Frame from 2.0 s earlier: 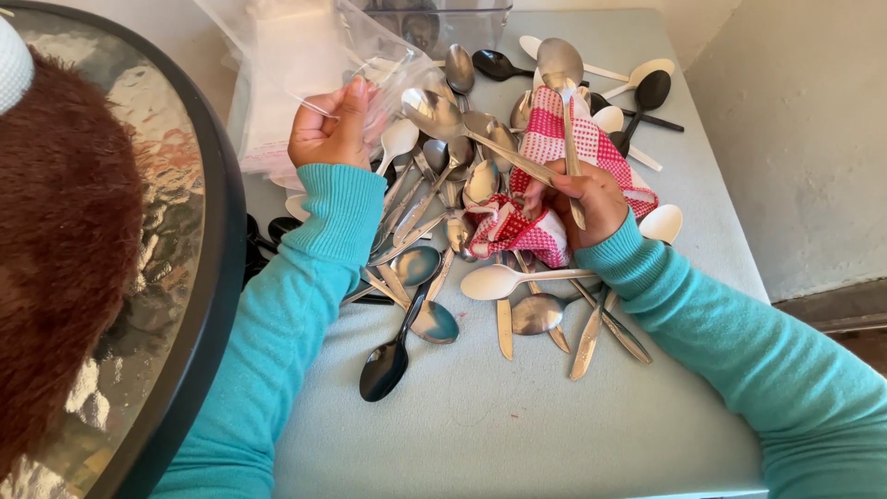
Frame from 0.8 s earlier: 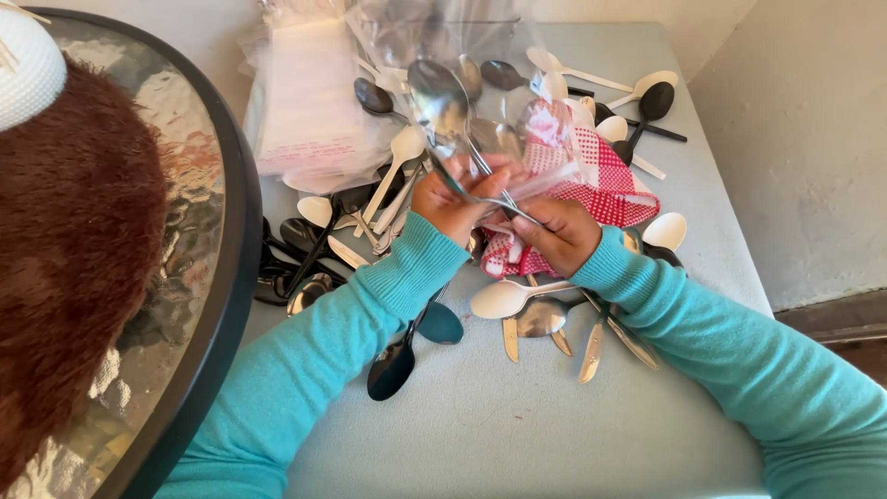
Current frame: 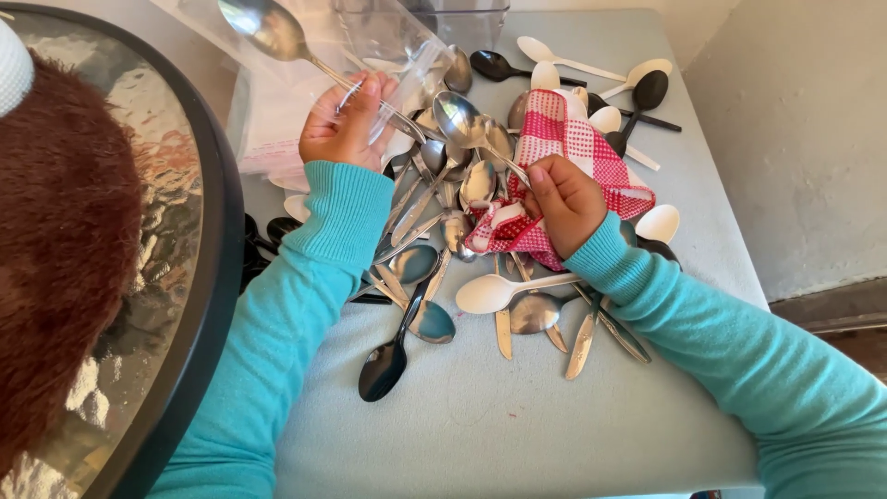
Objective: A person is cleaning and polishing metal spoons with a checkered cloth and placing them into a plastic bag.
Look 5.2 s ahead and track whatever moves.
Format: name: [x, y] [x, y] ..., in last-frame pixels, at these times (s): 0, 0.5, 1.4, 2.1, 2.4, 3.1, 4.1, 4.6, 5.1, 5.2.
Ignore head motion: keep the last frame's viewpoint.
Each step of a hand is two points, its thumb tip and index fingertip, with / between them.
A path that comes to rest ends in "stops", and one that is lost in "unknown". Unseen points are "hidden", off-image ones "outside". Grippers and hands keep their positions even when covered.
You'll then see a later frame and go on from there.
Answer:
clear zip plastic bag: [340, 55] [425, 74] [418, 101] [464, 107] [417, 105] [538, 80] [540, 87] [544, 94] [518, 101] [522, 101]
large metal spoon: [326, 69] [414, 101] [423, 129] [457, 146] [431, 140] [538, 97] [598, 76] [552, 65] [527, 88] [530, 88]
large metal spoon: [488, 144] [503, 140] [463, 136] [475, 115] [441, 126] [541, 111] [598, 102] [575, 119] [561, 126] [564, 126]
red and white checkered cloth: [561, 169] [571, 161] [562, 159] [574, 157] [568, 155] [550, 188] stops
left hand: [372, 87]/[365, 79] [449, 132]/[435, 130] [451, 145]/[441, 135] [488, 180]/[473, 165] [469, 158]/[457, 151] [411, 146]/[456, 109] [482, 181]/[493, 133] [440, 144]/[472, 114] [454, 145]/[463, 134] [453, 147]/[462, 138]
right hand: [536, 171]/[530, 190] [552, 168]/[534, 184] [502, 232]/[526, 190] [490, 221]/[546, 126] [492, 220]/[511, 195] [631, 109]/[621, 117] outside outside [615, 8]/[599, 3] [623, 12]/[602, 11]

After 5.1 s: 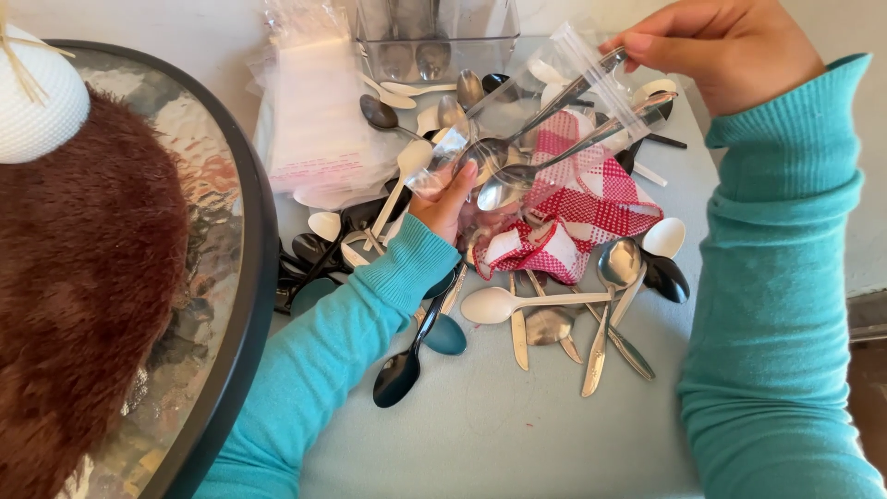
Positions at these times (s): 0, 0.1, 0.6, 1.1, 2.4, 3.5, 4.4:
clear zip plastic bag: [534, 125] [538, 125] [538, 147] [541, 152] [542, 151] [541, 154] [536, 133]
large metal spoon: [543, 114] [546, 114] [554, 129] [562, 132] [528, 144] [527, 140] [512, 132]
large metal spoon: [575, 148] [578, 148] [582, 163] [583, 170] [556, 182] [559, 186] [552, 167]
left hand: [473, 167]/[480, 156] [472, 168]/[480, 159] [477, 173]/[486, 169] [479, 173]/[486, 175] [489, 190]/[487, 172] [494, 184]/[507, 183] [479, 169]/[494, 167]
right hand: [627, 43]/[612, 38] [635, 46]/[615, 45] [648, 77]/[634, 64] [652, 109]/[627, 84] [589, 123]/[574, 91] [622, 100]/[598, 74] [662, 117]/[625, 95]

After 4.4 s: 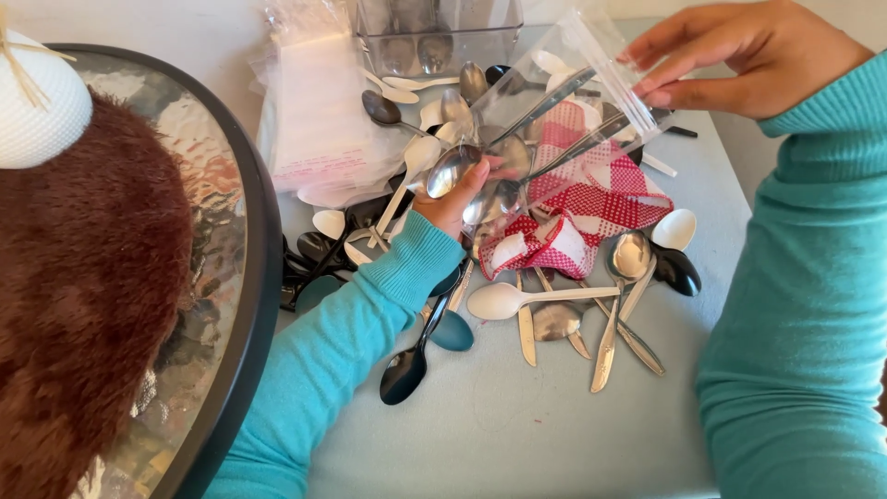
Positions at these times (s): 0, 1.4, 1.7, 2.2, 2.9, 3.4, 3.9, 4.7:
clear zip plastic bag: [541, 125] [540, 126] [515, 115] [491, 116] [495, 116] [513, 120] [511, 116] [526, 124]
large metal spoon: [516, 125] [513, 124] [488, 113] [470, 105] [475, 114] [492, 116] [489, 116] [498, 116]
large metal spoon: [557, 159] [545, 164] [530, 146] [509, 136] [513, 149] [530, 149] [526, 147] [541, 161]
left hand: [482, 163]/[498, 161] [480, 162]/[494, 160] [464, 153]/[478, 151] [448, 148]/[463, 137] [452, 151]/[471, 138] [464, 152]/[481, 144] [462, 150]/[478, 142] [476, 161]/[482, 161]
right hand: [671, 106]/[632, 84] [683, 105]/[632, 92] [633, 100]/[612, 63] [580, 52]/[579, 40] [582, 84]/[594, 75] [586, 58]/[566, 39] [603, 62]/[584, 39] [600, 55]/[580, 35]

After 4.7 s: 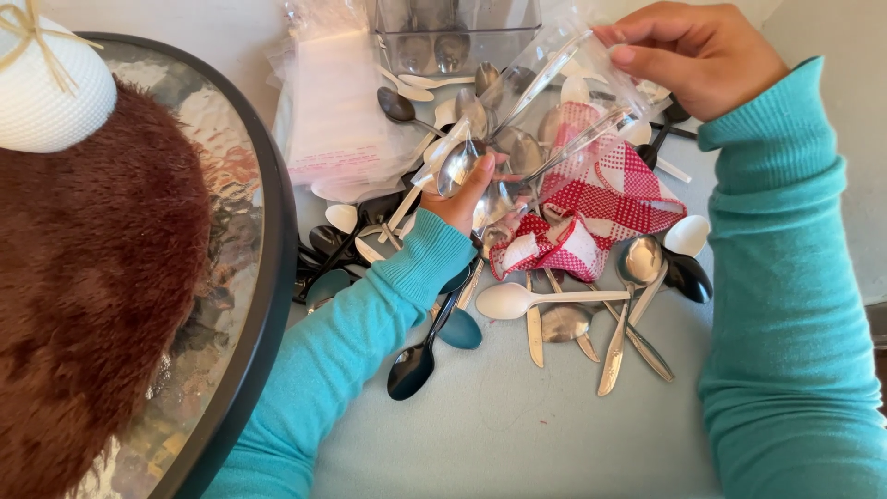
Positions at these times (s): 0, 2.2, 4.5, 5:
clear zip plastic bag: [541, 122] hidden hidden [480, 19]
left hand: [490, 158]/[495, 158] [539, 213]/[549, 205] [533, 220]/[536, 218] [537, 229]/[515, 242]
right hand: [617, 54]/[597, 34] outside unknown

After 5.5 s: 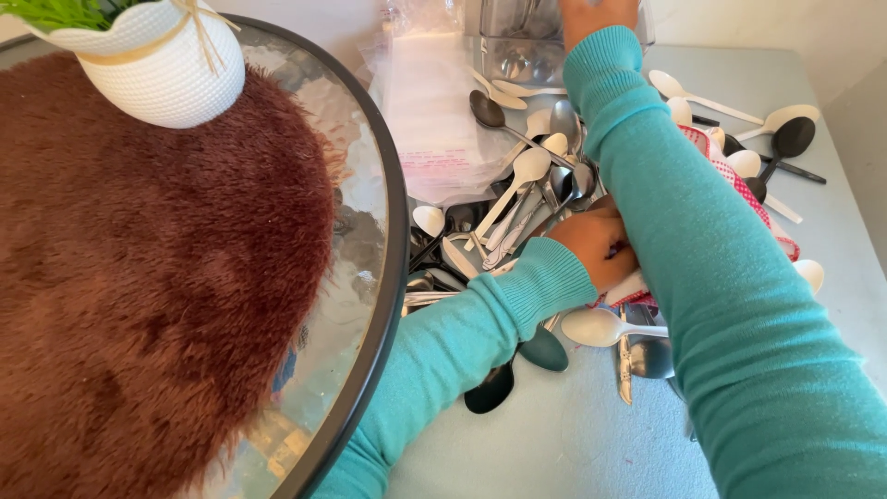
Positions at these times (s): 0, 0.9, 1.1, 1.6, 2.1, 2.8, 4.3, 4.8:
red and white checkered cloth: [721, 180] [721, 180] [722, 210] [771, 203] [766, 194] stops
shiny steel spoon: hidden hidden hidden hidden hidden hidden [592, 204] [580, 190]
left hand: [640, 251]/[624, 261] [677, 336]/[686, 286] [660, 290]/[680, 271] [677, 256]/[679, 204] [663, 280]/[660, 242] [625, 255]/[656, 193] [604, 205]/[595, 148] [614, 249]/[596, 220]

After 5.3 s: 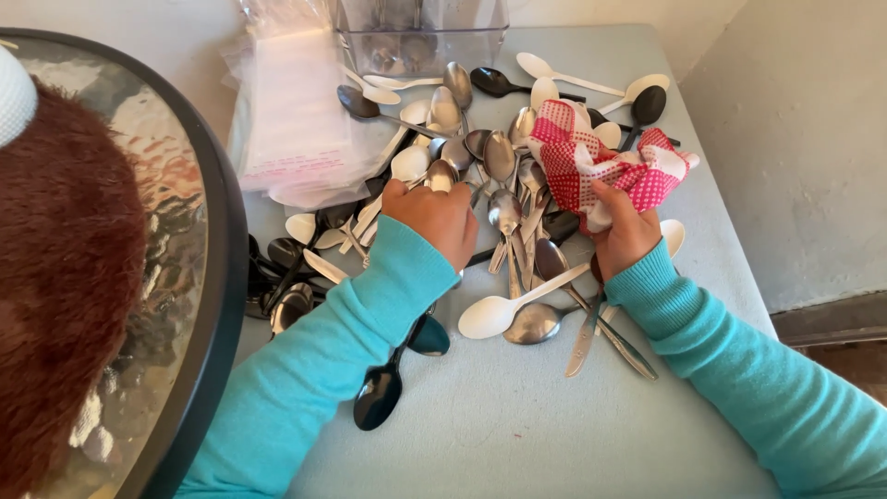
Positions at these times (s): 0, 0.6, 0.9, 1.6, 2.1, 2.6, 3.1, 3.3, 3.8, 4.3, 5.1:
shiny steel spoon: [443, 183] [453, 177] [459, 166] [419, 117] [448, 195] [470, 193] [467, 201] [490, 201] stops
left hand: [467, 211]/[458, 218] [460, 165]/[442, 139] [462, 179]/[438, 134] [420, 125]/[396, 101] [422, 139]/[422, 125] [390, 212]/[389, 209] [434, 228]/[436, 222] [510, 282]/[467, 229] [528, 299]/[496, 232] [537, 309]/[518, 235] [525, 274]/[502, 205]
right hand: [594, 182]/[608, 163] [594, 181]/[607, 162] [595, 182]/[607, 163] [597, 182]/[602, 166] [591, 179]/[604, 159] [592, 182]/[606, 159] [591, 182]/[606, 155] [591, 182]/[604, 156] [591, 183]/[603, 156] [589, 182]/[602, 154] [557, 211]/[564, 179]

